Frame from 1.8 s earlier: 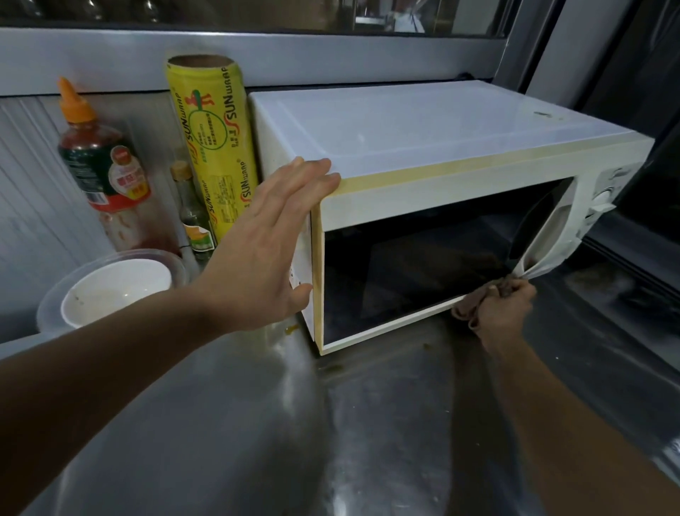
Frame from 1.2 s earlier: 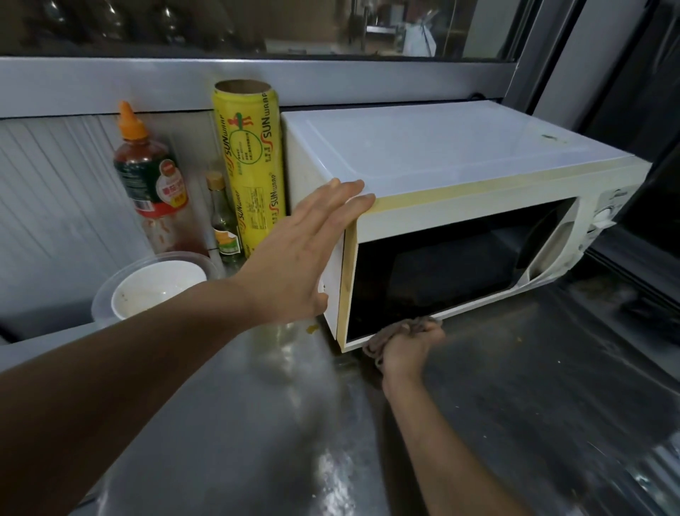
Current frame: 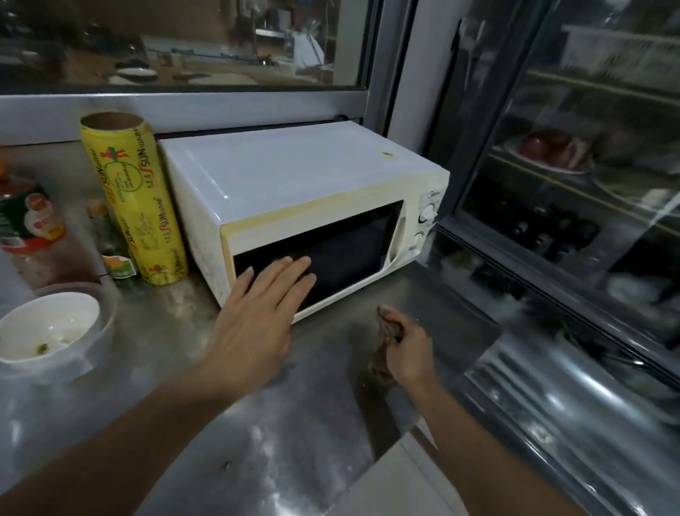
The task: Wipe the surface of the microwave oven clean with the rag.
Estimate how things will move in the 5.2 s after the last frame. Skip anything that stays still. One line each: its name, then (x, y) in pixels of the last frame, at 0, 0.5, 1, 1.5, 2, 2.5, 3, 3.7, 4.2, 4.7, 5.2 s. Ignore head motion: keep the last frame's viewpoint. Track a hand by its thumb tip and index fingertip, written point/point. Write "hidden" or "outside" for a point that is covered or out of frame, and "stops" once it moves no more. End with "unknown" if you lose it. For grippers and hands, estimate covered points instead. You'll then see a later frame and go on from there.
brown rag: (387, 346) (389, 294) (315, 341) (254, 359) (219, 401) (218, 418) (241, 379) (127, 308) (139, 266) (197, 230) (211, 230)
left hand: (276, 349)/(304, 280) (301, 337)/(316, 291) (282, 369)/(290, 316) (199, 408)/(199, 357) (128, 472)/(141, 411) (105, 513)/(123, 442) (77, 460)/(95, 386) outside outside/(24, 219) (100, 209)/(134, 165) (136, 195)/(177, 161)
right hand: (394, 340)/(382, 313) (386, 296)/(379, 285) (326, 336)/(303, 331) (250, 371)/(233, 363) (234, 410)/(192, 404) (238, 421)/(206, 409) (254, 384)/(228, 348) (139, 322)/(131, 272) (150, 287)/(146, 239) (208, 270)/(187, 225) (212, 275)/(199, 222)

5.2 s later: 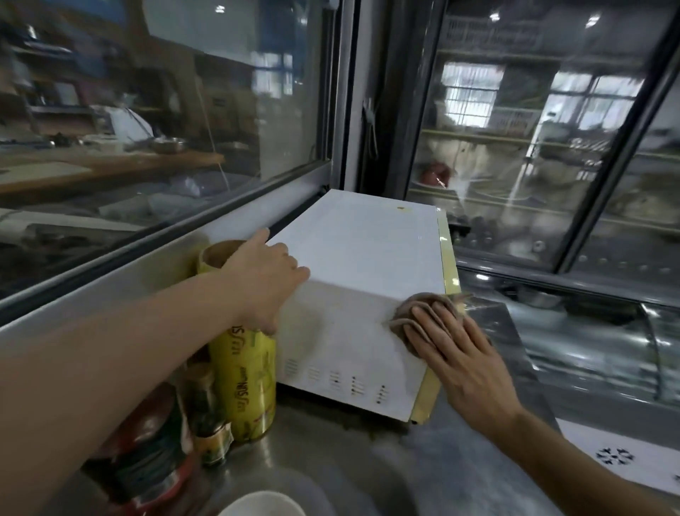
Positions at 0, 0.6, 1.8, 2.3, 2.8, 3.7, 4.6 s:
brown rag: (421, 318) (350, 315) (384, 386) (331, 380) (353, 396) (381, 449) (433, 407)
left hand: (289, 328)/(311, 272) (271, 328)/(300, 277) (266, 328)/(294, 277) (270, 318)/(300, 265) (275, 305)/(300, 266) (282, 313)/(308, 263) (405, 393)/(405, 386)
right hand: (447, 358)/(412, 316) (366, 344)/(341, 313) (411, 407)/(377, 382) (347, 406)/(321, 383) (369, 421)/(350, 404) (399, 462)/(380, 427) (430, 450)/(430, 341)

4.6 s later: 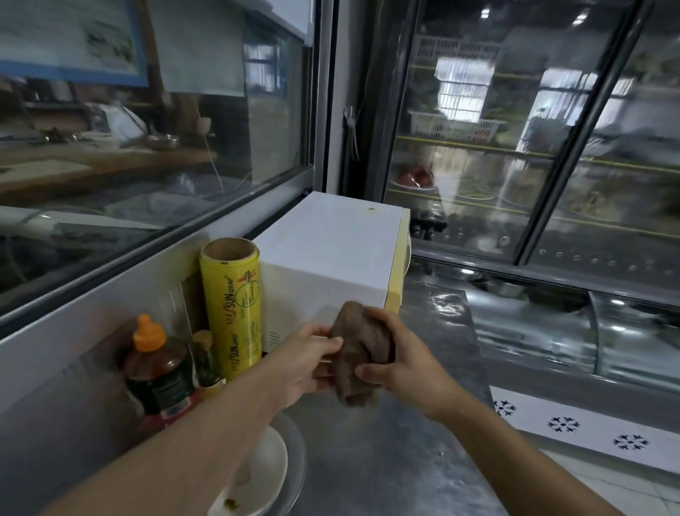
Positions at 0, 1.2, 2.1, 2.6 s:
brown rag: (359, 349) (338, 372) (356, 397) (377, 296)
left hand: (343, 342)/(343, 337) (326, 358)/(310, 315) (337, 385)/(333, 357) (266, 301)/(283, 268)
right hand: (352, 372)/(359, 307) (366, 361)/(371, 301) (377, 393)/(387, 386) (388, 333)/(375, 298)

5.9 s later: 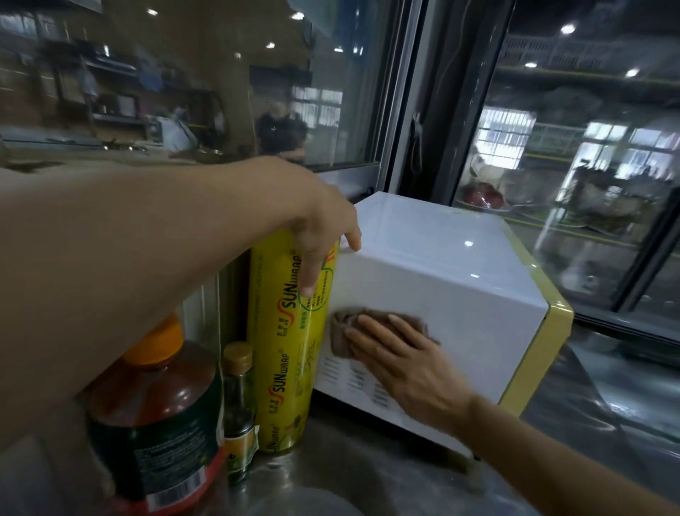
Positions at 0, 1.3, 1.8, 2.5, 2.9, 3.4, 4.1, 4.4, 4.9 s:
brown rag: (367, 332) (464, 373) (400, 395) (375, 344) (363, 370) (345, 381) (341, 395) (341, 394) (427, 432)
left hand: (310, 303)/(359, 244) (351, 365)/(397, 253) (351, 356)/(399, 251) (313, 332)/(406, 249) (312, 331)/(394, 245) (318, 318)/(400, 246) (343, 304)/(399, 248) (341, 302)/(399, 249) (343, 308)/(400, 248)
right hand: (376, 368)/(353, 340) (493, 430)/(457, 383) (431, 443)/(395, 403) (393, 384)/(370, 348) (384, 404)/(363, 373) (362, 412)/(349, 391) (359, 424)/(356, 416) (360, 430)/(351, 421) (460, 482)/(444, 458)

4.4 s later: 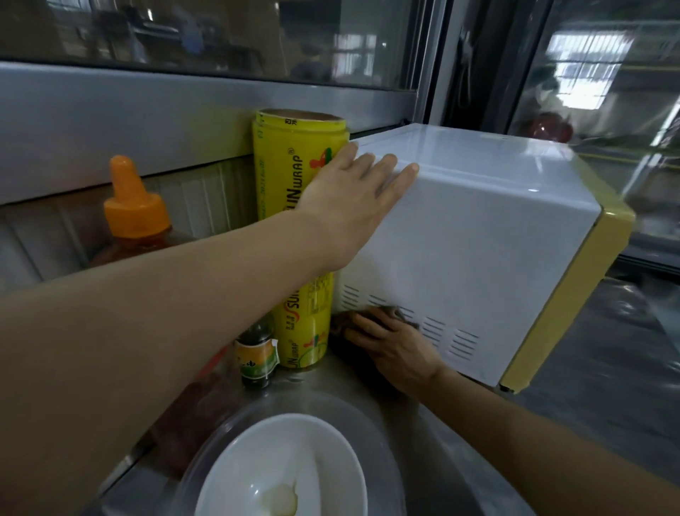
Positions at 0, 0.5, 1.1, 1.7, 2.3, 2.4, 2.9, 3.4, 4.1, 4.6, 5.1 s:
brown rag: (363, 326) (451, 365) (589, 363) (567, 260) (492, 367) (490, 377) (521, 400) (497, 248) (498, 395) (462, 322) (362, 201)
left hand: (352, 219)/(416, 156) (353, 223)/(416, 153) (417, 278)/(476, 159) (440, 276)/(509, 166) (446, 282)/(509, 171) (447, 283)/(508, 171) (431, 276)/(503, 170) (371, 215)/(413, 139) (341, 271)/(385, 195) (276, 184)/(312, 64) (264, 189)/(291, 61)
right hand: (380, 358)/(374, 352) (483, 413)/(468, 391) (618, 446)/(588, 377) (575, 251)/(625, 221) (505, 362)/(526, 367) (497, 371)/(522, 371) (534, 405)/(544, 391) (508, 268)/(499, 244) (518, 465)/(506, 433) (498, 391)/(471, 333) (385, 222)/(374, 215)

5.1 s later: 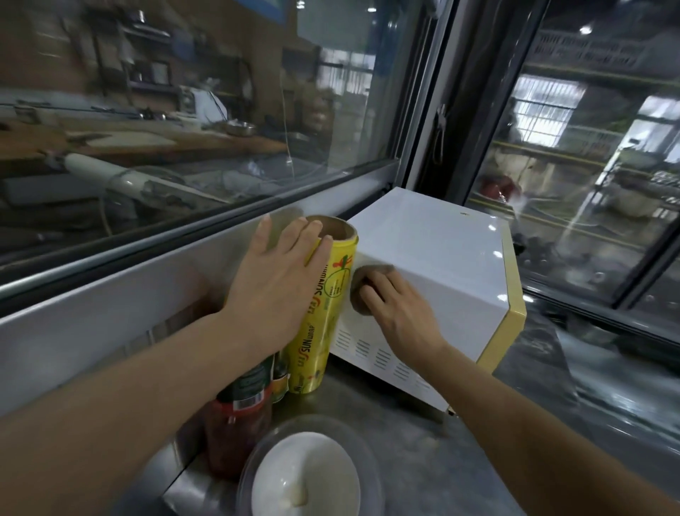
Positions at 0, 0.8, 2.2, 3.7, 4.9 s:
brown rag: (364, 287) (401, 371) (554, 338) hidden outside
left hand: (310, 292)/(335, 222) (315, 320)/(346, 247) (449, 379)/(447, 265) unknown
right hand: (379, 305)/(371, 296) (422, 421)/(408, 396) (574, 390)/(575, 335) unknown

